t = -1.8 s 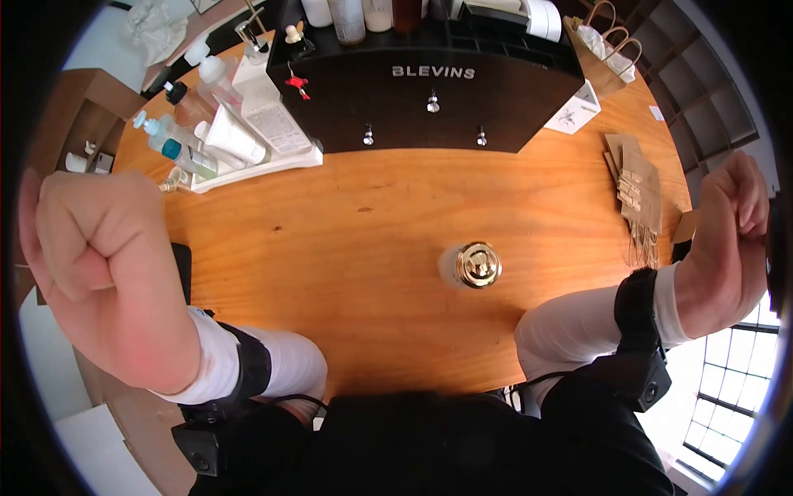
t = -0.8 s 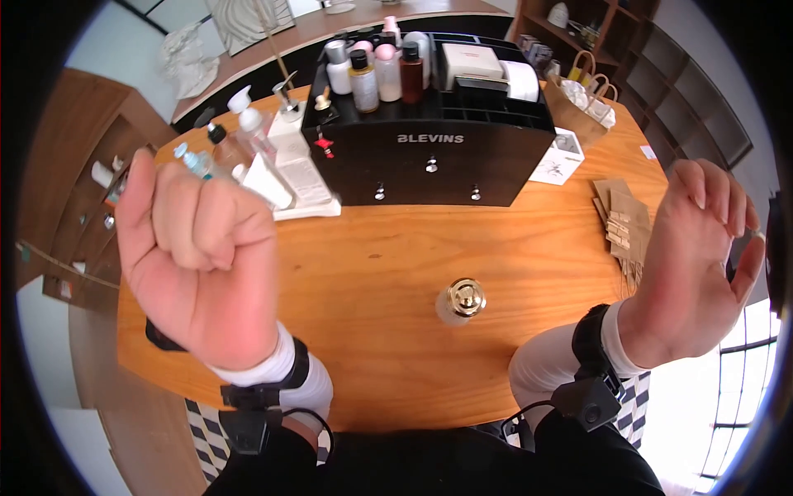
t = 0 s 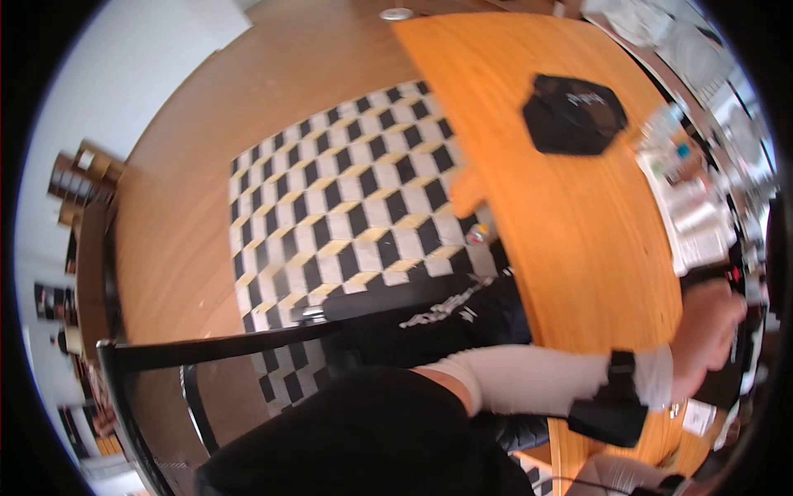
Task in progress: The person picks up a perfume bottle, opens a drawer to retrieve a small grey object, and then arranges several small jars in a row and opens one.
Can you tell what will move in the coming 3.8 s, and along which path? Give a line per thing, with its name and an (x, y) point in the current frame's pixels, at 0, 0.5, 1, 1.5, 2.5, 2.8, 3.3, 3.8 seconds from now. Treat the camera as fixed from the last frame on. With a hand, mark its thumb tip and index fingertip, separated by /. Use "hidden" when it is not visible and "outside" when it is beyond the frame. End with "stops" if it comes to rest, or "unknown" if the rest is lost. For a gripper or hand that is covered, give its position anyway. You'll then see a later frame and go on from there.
ribbed glass perfume bottle with gold cap: (660, 398) (660, 398) (660, 398) (660, 398) (660, 398) (651, 390) (683, 345) (683, 344)
left hand: (737, 299)/(722, 310) (755, 301)/(738, 310) (770, 280)/(755, 280) (771, 277)/(763, 276) (690, 386)/(697, 373) (634, 399)/(656, 388) (676, 359)/(679, 350) (679, 358)/(681, 348)

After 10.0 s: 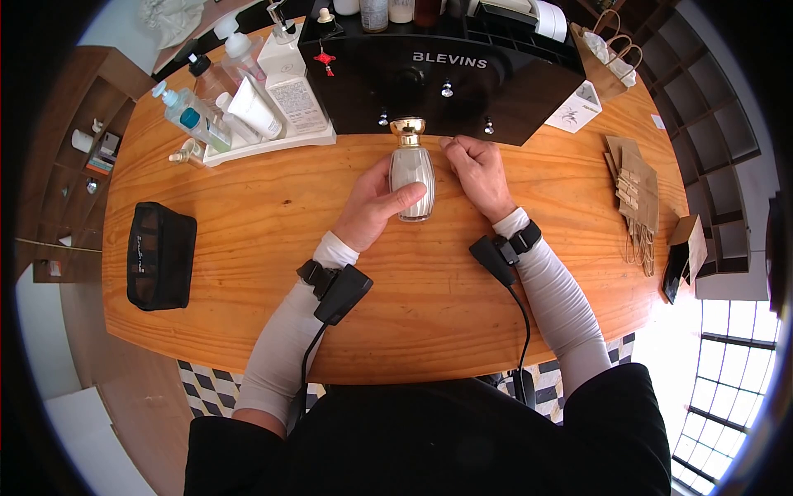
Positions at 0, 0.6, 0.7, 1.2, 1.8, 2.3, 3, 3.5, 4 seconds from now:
left hand: (418, 185)/(420, 160) (424, 188)/(423, 160) (428, 192)/(425, 161) (431, 206)/(423, 159) (414, 184)/(423, 166) (431, 208)/(428, 163) (420, 194)/(423, 153) (424, 197)/(424, 154) unknown

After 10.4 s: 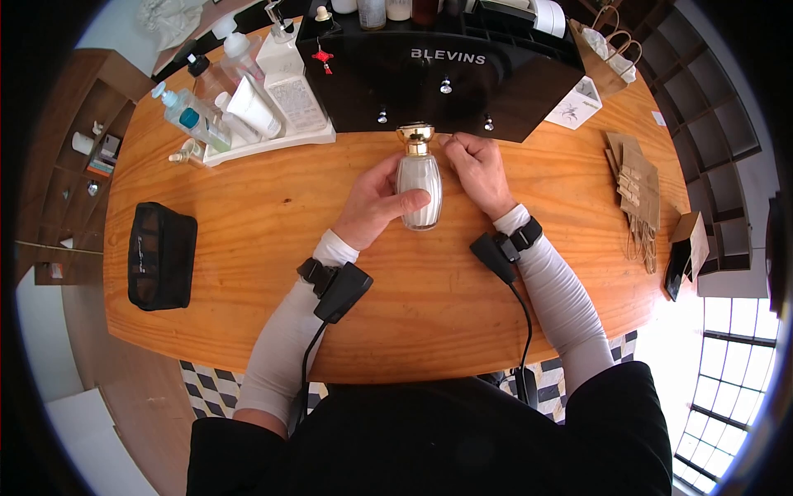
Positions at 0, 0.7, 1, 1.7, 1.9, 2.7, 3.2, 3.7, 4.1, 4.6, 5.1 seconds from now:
left hand: (427, 193)/(427, 160) (429, 199)/(429, 158) (431, 201)/(429, 155) (434, 210)/(432, 162) stops

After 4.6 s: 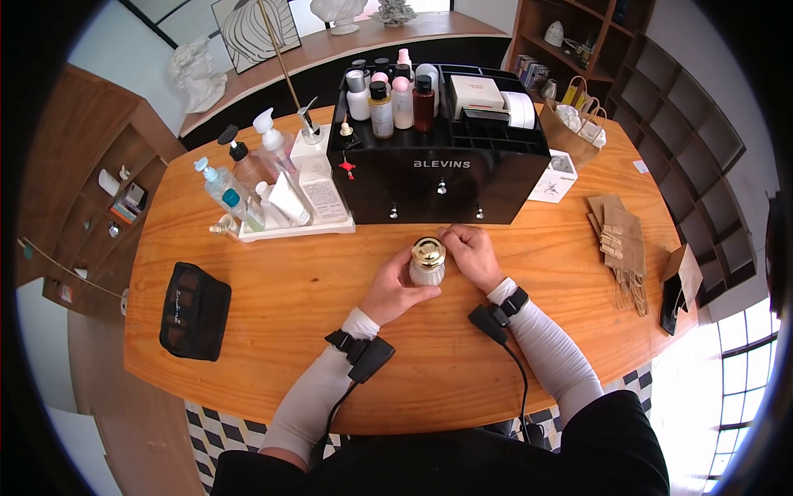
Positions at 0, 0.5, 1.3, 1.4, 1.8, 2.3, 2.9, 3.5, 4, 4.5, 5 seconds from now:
small clear bottle with teal cap: (244, 210) (244, 210) (244, 210) (244, 210) (244, 210) (240, 207) (292, 242) (388, 252) stops
left hand: (439, 292)/(434, 253) (439, 292)/(434, 250) (438, 292)/(434, 253) (437, 292)/(434, 252) (396, 260)/(380, 230) (254, 206)/(232, 203) (289, 244)/(278, 229) (396, 267)/(381, 237) stops

